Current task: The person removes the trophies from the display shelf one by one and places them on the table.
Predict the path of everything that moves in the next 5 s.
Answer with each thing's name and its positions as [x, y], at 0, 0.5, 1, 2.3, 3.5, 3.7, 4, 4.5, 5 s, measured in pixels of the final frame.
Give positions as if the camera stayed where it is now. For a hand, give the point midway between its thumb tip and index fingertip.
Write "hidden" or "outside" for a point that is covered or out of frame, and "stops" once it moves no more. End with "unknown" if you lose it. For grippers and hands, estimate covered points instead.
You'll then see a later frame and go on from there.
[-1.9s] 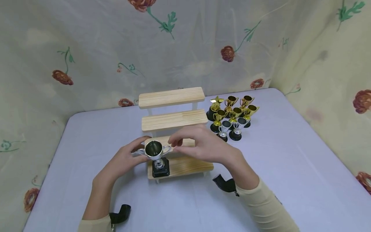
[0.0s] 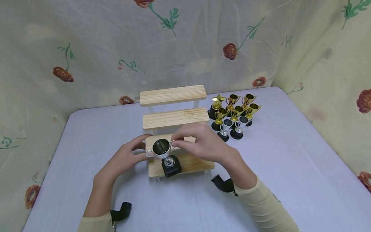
large silver trophy with square black base: [166, 158] [172, 154] [179, 150] [202, 142] [219, 138] [222, 136] [227, 133] [233, 131] [240, 128]
right hand: [180, 143] [186, 139] [193, 133] [215, 121] [232, 119] [236, 118] [242, 117] [248, 115] [256, 112]

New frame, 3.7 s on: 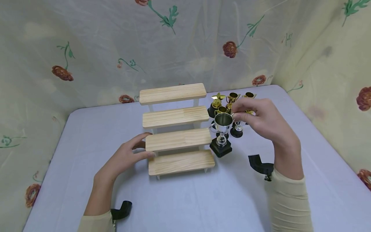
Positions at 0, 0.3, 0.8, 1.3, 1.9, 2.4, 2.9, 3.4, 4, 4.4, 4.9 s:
large silver trophy with square black base: [222, 134] [227, 132] [233, 129] [240, 127] [246, 127] [250, 127] [257, 124] [259, 122] [260, 121] [258, 120] [257, 119]
right hand: [236, 116] [242, 115] [248, 113] [256, 110] [261, 110] [265, 111] [272, 109] [275, 107] [276, 107] [274, 106] [272, 107]

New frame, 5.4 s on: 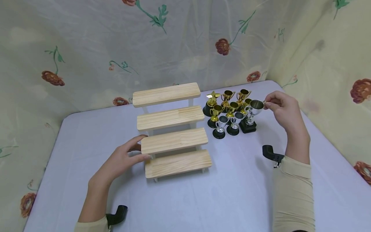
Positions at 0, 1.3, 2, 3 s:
right hand: [268, 103] [270, 104] [268, 99] [258, 95]

